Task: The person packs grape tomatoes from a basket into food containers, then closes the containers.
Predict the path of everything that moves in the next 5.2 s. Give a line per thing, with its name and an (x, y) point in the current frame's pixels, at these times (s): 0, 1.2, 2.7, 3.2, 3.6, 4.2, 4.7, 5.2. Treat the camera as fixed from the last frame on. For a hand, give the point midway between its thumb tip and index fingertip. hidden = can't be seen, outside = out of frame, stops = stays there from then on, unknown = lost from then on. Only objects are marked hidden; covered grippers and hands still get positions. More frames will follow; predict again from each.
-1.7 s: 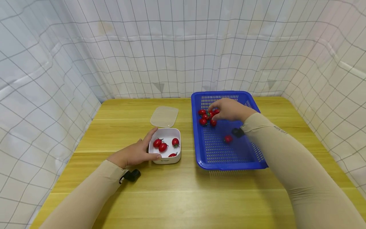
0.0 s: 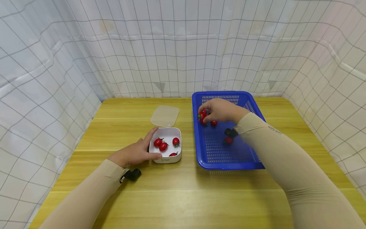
red grape tomato: (203, 116) (173, 119) (161, 142) stops
red grape tomato: (228, 141) (228, 141) (228, 141) (228, 141) (228, 139) (223, 130) (206, 111) (179, 117)
right hand: (195, 118) (170, 124) (214, 116) (222, 137) (224, 140) (218, 133) (198, 115) (173, 121)

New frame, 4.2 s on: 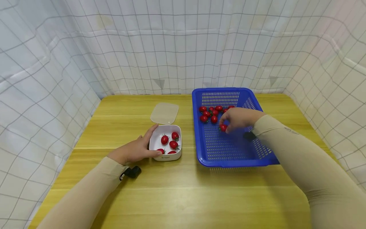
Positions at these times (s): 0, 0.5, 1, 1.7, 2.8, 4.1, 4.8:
red grape tomato: (224, 128) (206, 109) (179, 114) (164, 121) (160, 137) stops
right hand: (218, 130) (198, 112) (173, 119) (160, 125) (211, 106) (212, 123) (212, 124)

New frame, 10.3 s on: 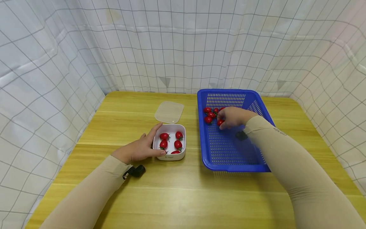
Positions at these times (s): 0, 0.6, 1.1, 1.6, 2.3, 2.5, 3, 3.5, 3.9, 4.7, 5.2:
red grape tomato: (220, 123) (220, 123) (220, 123) (220, 123) (220, 125) (220, 125) (220, 124) (221, 119) (223, 113) (191, 116) (175, 123)
right hand: (214, 126) (214, 127) (214, 127) (214, 127) (214, 128) (214, 128) (213, 127) (214, 125) (214, 118) (184, 120) (167, 128)

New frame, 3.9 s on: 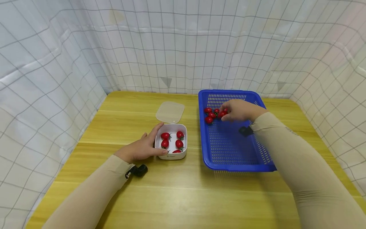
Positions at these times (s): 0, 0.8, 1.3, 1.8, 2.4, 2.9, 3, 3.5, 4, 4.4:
red grape tomato: (224, 114) (193, 116) (177, 123) (173, 127) (174, 130) (174, 131) (174, 131) (173, 130) (173, 131) (174, 145)
right hand: (215, 118) (185, 120) (169, 128) (165, 130) (167, 133) (166, 134) (166, 134) (165, 133) (165, 133) (191, 97)

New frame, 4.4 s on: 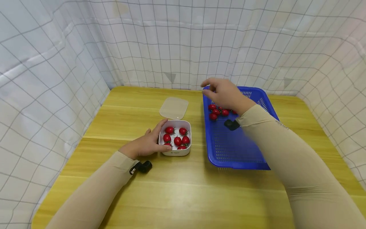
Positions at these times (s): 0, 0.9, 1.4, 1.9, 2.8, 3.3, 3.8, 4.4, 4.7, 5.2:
red grape tomato: (213, 117) (213, 119) (215, 106) (189, 109) (175, 121) (177, 133) stops
right hand: (196, 93) (208, 121) (208, 110) (184, 112) (171, 123) (170, 124) (174, 118) (210, 108) (210, 116) (210, 117)

